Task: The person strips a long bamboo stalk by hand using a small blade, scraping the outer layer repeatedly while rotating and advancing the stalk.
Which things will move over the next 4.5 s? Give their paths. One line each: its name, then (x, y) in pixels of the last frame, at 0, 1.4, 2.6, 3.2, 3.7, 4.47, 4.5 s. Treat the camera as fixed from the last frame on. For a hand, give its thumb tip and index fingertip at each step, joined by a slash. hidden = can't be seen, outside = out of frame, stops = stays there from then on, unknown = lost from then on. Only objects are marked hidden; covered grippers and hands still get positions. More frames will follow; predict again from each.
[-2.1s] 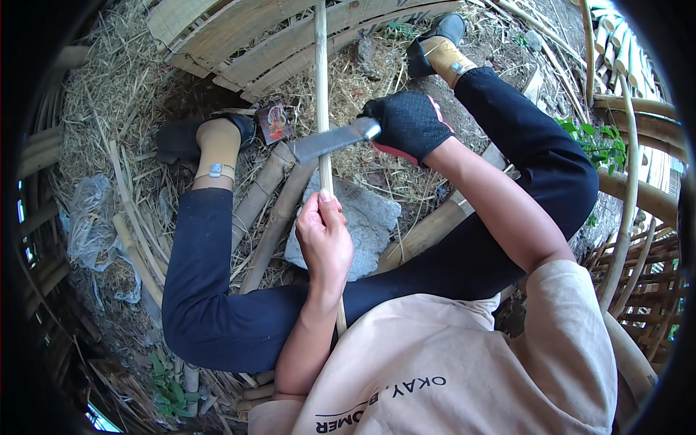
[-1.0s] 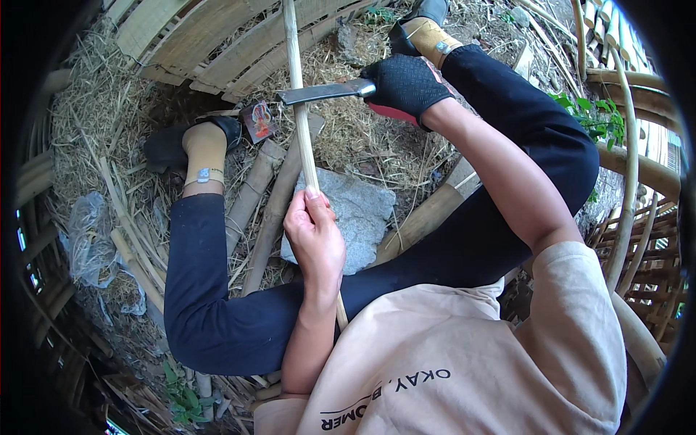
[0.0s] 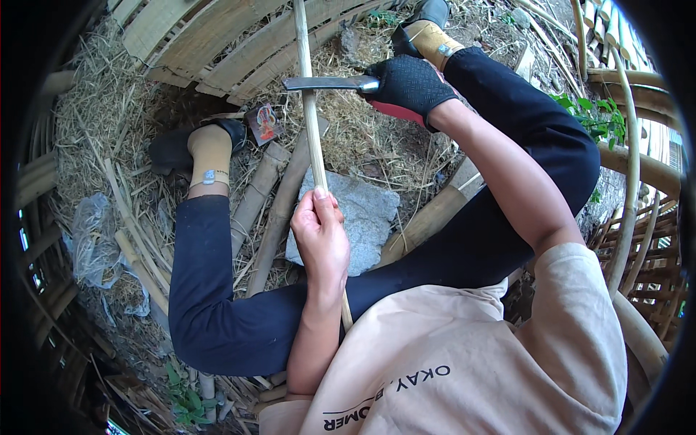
thin bamboo stick: (316, 161) (324, 158) (331, 153) (344, 144) (339, 155) (334, 160) (334, 160)
steel knife: (353, 84) (344, 95) (342, 91) (378, 43) (352, 85) (343, 125) (346, 124)
left hand: (317, 189)/(337, 208) (323, 189)/(342, 209) (324, 192)/(344, 214) (338, 198)/(356, 223) (333, 193)/(353, 213) stops
right hand: (370, 95)/(372, 88) (366, 100)/(369, 94) (372, 90)/(371, 88) (396, 59)/(399, 55) (379, 91)/(381, 88) (374, 129)/(373, 120) (374, 129)/(373, 122)

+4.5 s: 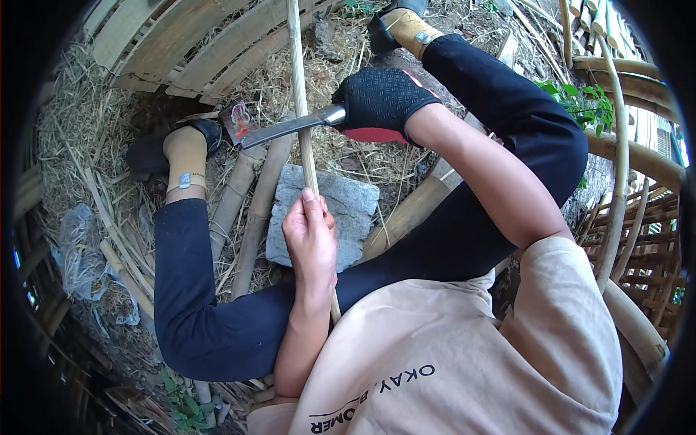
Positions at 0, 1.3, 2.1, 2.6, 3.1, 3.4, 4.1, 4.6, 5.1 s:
steel knife: (318, 119) (329, 86) (321, 79) (335, 84) (343, 43) (331, 75) (328, 61) (324, 79) (327, 51)
right hand: (347, 122)/(347, 114) (346, 92)/(354, 84) (351, 75)/(349, 70) (356, 93)/(358, 86) (365, 55)/(365, 51) (349, 84)/(357, 77) (353, 68)/(356, 64) (345, 83)/(346, 78) (351, 63)/(352, 56)

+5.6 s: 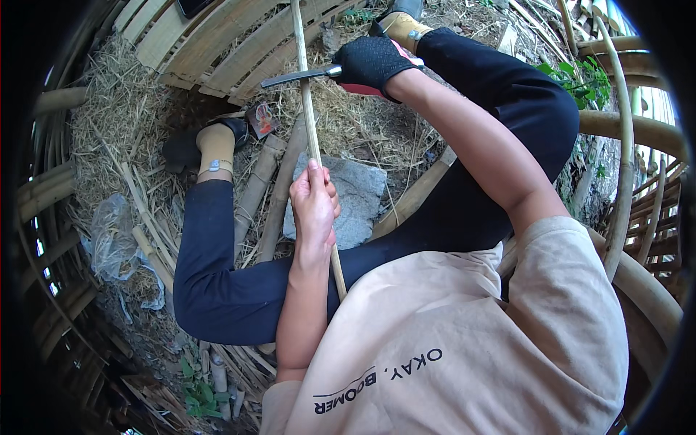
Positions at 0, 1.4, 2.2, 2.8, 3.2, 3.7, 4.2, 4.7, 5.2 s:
steel knife: (322, 72) (319, 83) (326, 60) (321, 61) (325, 58) (324, 52) (315, 63) (319, 72) (331, 47)
right hand: (341, 73)/(346, 69) (346, 84)/(345, 82) (344, 66)/(349, 64) (349, 62)/(348, 59) (343, 67)/(348, 64) (347, 61)/(351, 60) (345, 60)/(348, 59) (350, 58)/(354, 56) (356, 53)/(363, 51)

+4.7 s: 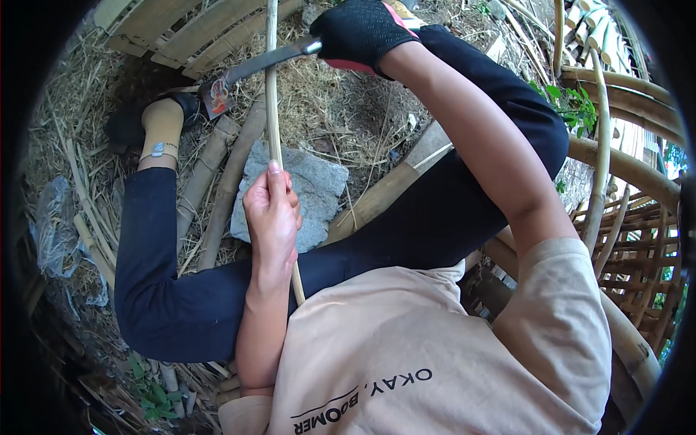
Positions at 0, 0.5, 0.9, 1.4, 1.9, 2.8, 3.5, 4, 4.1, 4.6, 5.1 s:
thin bamboo stick: (274, 139) (278, 134) (287, 137) (267, 133) (263, 126) (263, 130) (270, 128) (273, 124) (264, 128) (268, 126) (273, 123)
steel knife: (297, 49) (319, 23) (310, 62) (291, 99) (284, 70) (283, 97) (299, 68) (310, 57) (297, 64) (308, 50) (310, 59)
left hand: (273, 160)/(289, 184) (273, 157)/(290, 180) (281, 156)/(297, 178) (264, 150)/(280, 170) (258, 148)/(275, 165) (261, 150)/(277, 170) stops
right hand: (337, 39)/(341, 37) (346, 34)/(353, 33) (343, 64)/(348, 48) (330, 99)/(326, 86) (314, 91)/(321, 72) (327, 89)/(325, 84) (334, 73)/(332, 69) (339, 68)/(335, 63) (337, 72)/(331, 68) (342, 58)/(344, 54) (341, 64)/(338, 61)

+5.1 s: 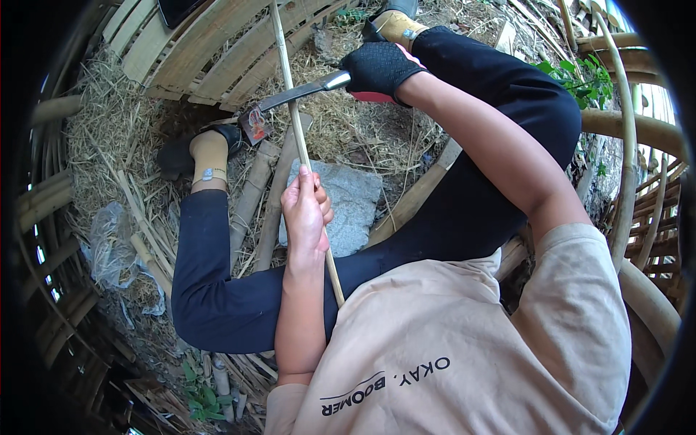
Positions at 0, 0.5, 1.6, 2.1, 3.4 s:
steel knife: (325, 84) (323, 73) (314, 84) (306, 134) (320, 91)
right hand: (352, 83)/(351, 80) (353, 77)/(349, 73) (348, 81)/(347, 79) (334, 136)/(339, 125) (352, 89)/(355, 86)

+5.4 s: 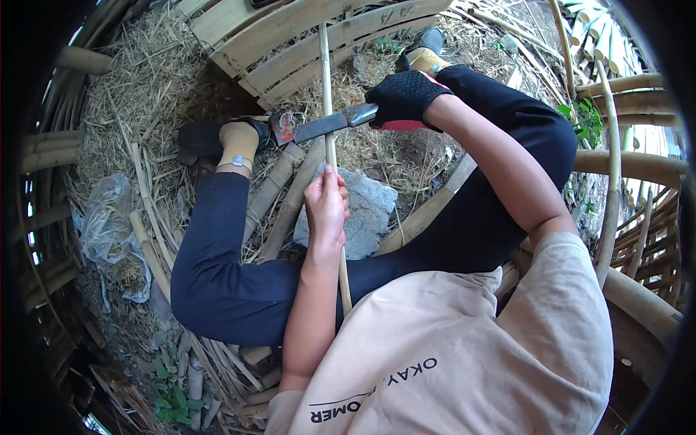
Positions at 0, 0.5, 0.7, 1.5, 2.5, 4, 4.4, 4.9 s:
thin bamboo stick: (331, 154) (327, 158) (326, 158) (319, 160) (312, 164) (313, 148) stops
steel knife: (349, 117) (344, 119) (342, 122) (333, 139) (332, 144) (332, 133) (343, 117) (339, 146)
left hand: (327, 165)/(340, 183) (323, 165)/(334, 185) (323, 165)/(333, 186) (314, 169)/(326, 186) (309, 164)/(321, 179) (307, 155)/(322, 169) unknown
right hand: (377, 124)/(380, 109) (375, 131)/(380, 115) (374, 135)/(378, 113) (363, 148)/(366, 131) (360, 155)/(360, 137) (355, 139)/(355, 134) (357, 131)/(358, 125) (354, 152)/(361, 147)

